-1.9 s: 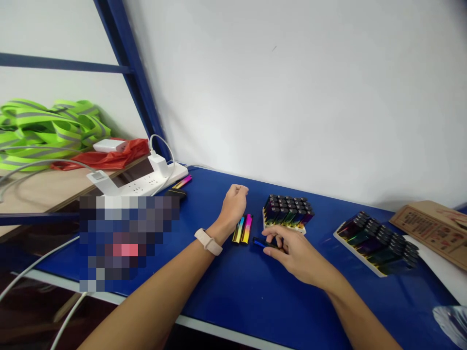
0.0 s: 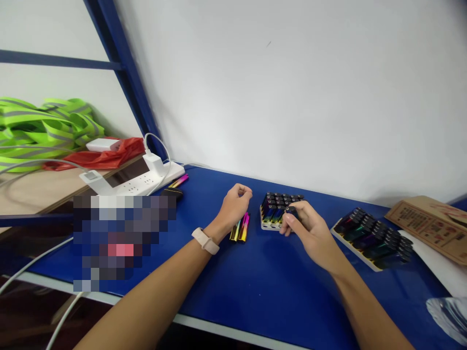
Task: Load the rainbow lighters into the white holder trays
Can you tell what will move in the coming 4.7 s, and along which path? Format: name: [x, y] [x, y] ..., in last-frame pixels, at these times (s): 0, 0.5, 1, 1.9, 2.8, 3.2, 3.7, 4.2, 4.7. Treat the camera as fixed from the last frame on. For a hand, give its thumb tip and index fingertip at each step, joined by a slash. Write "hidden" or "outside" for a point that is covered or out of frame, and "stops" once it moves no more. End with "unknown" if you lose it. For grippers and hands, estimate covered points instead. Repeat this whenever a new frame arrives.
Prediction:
blue and gold rainbow lighter: [290, 213] [278, 217] [273, 218] hidden hidden hidden hidden hidden hidden
pink and gold rainbow lighter: [244, 227] [244, 227] [244, 227] [262, 236] [296, 228] [301, 215] [307, 220] [306, 220] [297, 209]
left hand: [250, 193]/[251, 194] [250, 193]/[251, 194] [251, 195]/[252, 196] [256, 198]/[257, 202] stops
right hand: [287, 215]/[286, 215] [278, 221]/[276, 215] [273, 221]/[276, 216] [255, 242]/[262, 252] [288, 209]/[290, 225] [304, 200]/[292, 211] [306, 205]/[302, 227] [306, 206]/[302, 225] [293, 210]/[294, 207]

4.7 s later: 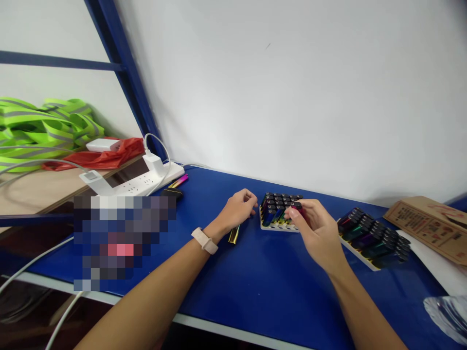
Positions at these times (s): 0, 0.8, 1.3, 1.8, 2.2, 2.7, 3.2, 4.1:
pink and gold rainbow lighter: [296, 209] [277, 220] hidden hidden hidden hidden hidden hidden
cyan and gold rainbow lighter: [234, 233] [234, 233] [234, 233] [268, 251] [266, 250] [307, 218] [312, 214] [312, 218]
left hand: [256, 199]/[255, 202] [253, 199]/[254, 202] [248, 193]/[246, 202] [248, 194]/[247, 200] [249, 196]/[248, 202] [242, 204]/[250, 203] [239, 209]/[251, 206] [240, 211]/[252, 207]
right hand: [293, 210]/[293, 207] [285, 216]/[290, 215] [251, 259]/[248, 245] [259, 248]/[261, 244] [264, 255]/[265, 245] [306, 204]/[302, 215] [322, 198]/[302, 213] [310, 204]/[307, 222]

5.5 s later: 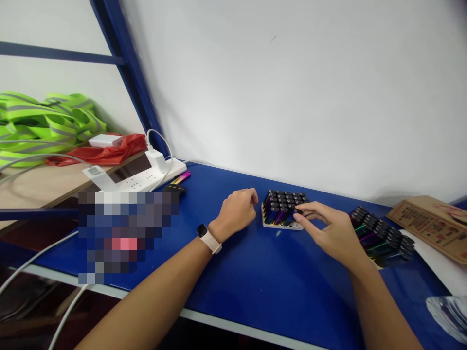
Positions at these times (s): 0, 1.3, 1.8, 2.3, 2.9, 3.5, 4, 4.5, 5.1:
white perforated holder tray: [282, 224] [285, 225] [284, 226] [281, 230] [284, 231] [284, 231] [283, 232] [283, 232] [271, 231]
bunch of rainbow lighters: [284, 205] [285, 206] [284, 207] [282, 211] [282, 212] [279, 210] [279, 211] [281, 212] [272, 209]
left hand: [245, 205]/[256, 204] [278, 229]/[270, 197] [282, 230]/[272, 201] [277, 233]/[272, 205] [281, 236]/[273, 203] [280, 235]/[272, 206] [280, 235]/[272, 206] [278, 240]/[274, 205] [264, 233]/[261, 207]
right hand: [297, 217]/[295, 210] [296, 216]/[298, 212] [288, 219]/[289, 200] [288, 220]/[288, 204] [292, 223]/[291, 201] [295, 214]/[293, 210] [297, 219]/[295, 215] [300, 212]/[302, 188] [279, 219]/[282, 196]

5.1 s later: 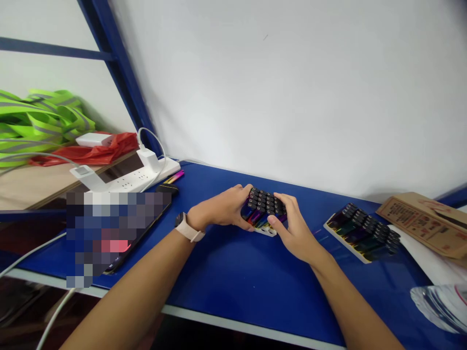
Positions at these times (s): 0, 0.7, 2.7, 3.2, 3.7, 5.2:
white perforated holder tray: [263, 228] [248, 213] [248, 210] [248, 210] [251, 200] [283, 205]
bunch of rainbow lighters: [264, 207] [269, 205] [269, 210] [269, 210] [262, 202] [283, 223]
left hand: [256, 231]/[254, 205] [247, 214]/[265, 199] unknown
right hand: [271, 217]/[274, 194] [265, 220]/[265, 197] [279, 212]/[294, 185] [263, 227]/[277, 176] [254, 222]/[258, 194] [271, 225]/[282, 197]

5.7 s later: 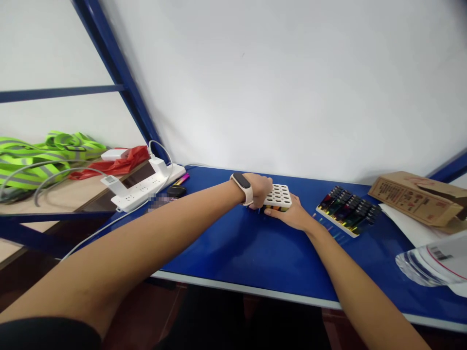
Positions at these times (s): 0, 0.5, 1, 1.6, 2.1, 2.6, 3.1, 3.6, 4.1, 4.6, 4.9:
white perforated holder tray: [276, 194] [274, 194] [268, 192] [268, 192] [269, 191] [270, 190] [270, 190] [270, 188] [263, 179] [229, 175] [230, 177]
bunch of rainbow lighters: [275, 208] [275, 208] [265, 198] stops
left hand: [251, 208]/[267, 189] [255, 212]/[267, 189] [254, 214]/[255, 173] [254, 206]/[257, 182] [254, 205]/[257, 181] [255, 204]/[257, 179] [255, 203]/[258, 179] [255, 202]/[258, 176] [248, 194]/[248, 166] [231, 180]/[218, 171] [230, 187]/[219, 179]
right hand: [265, 210]/[265, 198] [266, 212]/[268, 192] [280, 211]/[282, 179] [277, 205]/[279, 181] [278, 204]/[279, 180] [279, 202]/[279, 179] [279, 202]/[279, 179] [278, 201]/[281, 177] [288, 196]/[292, 168] [300, 182]/[301, 177] [293, 185]/[294, 182]

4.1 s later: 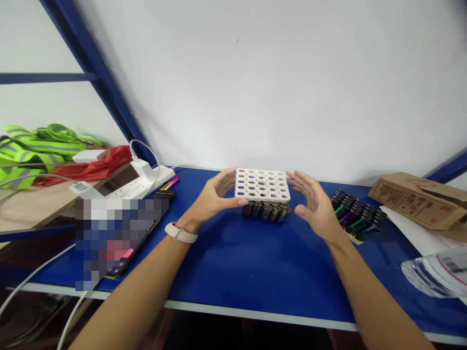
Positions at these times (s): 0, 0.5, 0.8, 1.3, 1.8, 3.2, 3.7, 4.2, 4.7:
white perforated holder tray: [262, 185] [224, 178] stops
white tray filled with lighters: [357, 215] [357, 215] [357, 215] [357, 215] [348, 220] [347, 219] [348, 228] [346, 252] [335, 276]
left hand: [246, 203]/[245, 171] [225, 185]/[211, 174] [225, 192]/[212, 183] [219, 190]/[210, 180] [214, 186]/[210, 180] [212, 187]/[210, 180] [212, 185]/[210, 178] [222, 180]/[218, 172] [315, 306]/[300, 250]
right hand: [292, 206]/[295, 172] [302, 187]/[303, 181] [294, 191]/[295, 187] [293, 193]/[295, 188] [312, 194]/[321, 184] [331, 210]/[330, 197] [334, 216]/[331, 206] [332, 241]/[325, 228] [321, 269]/[311, 249]

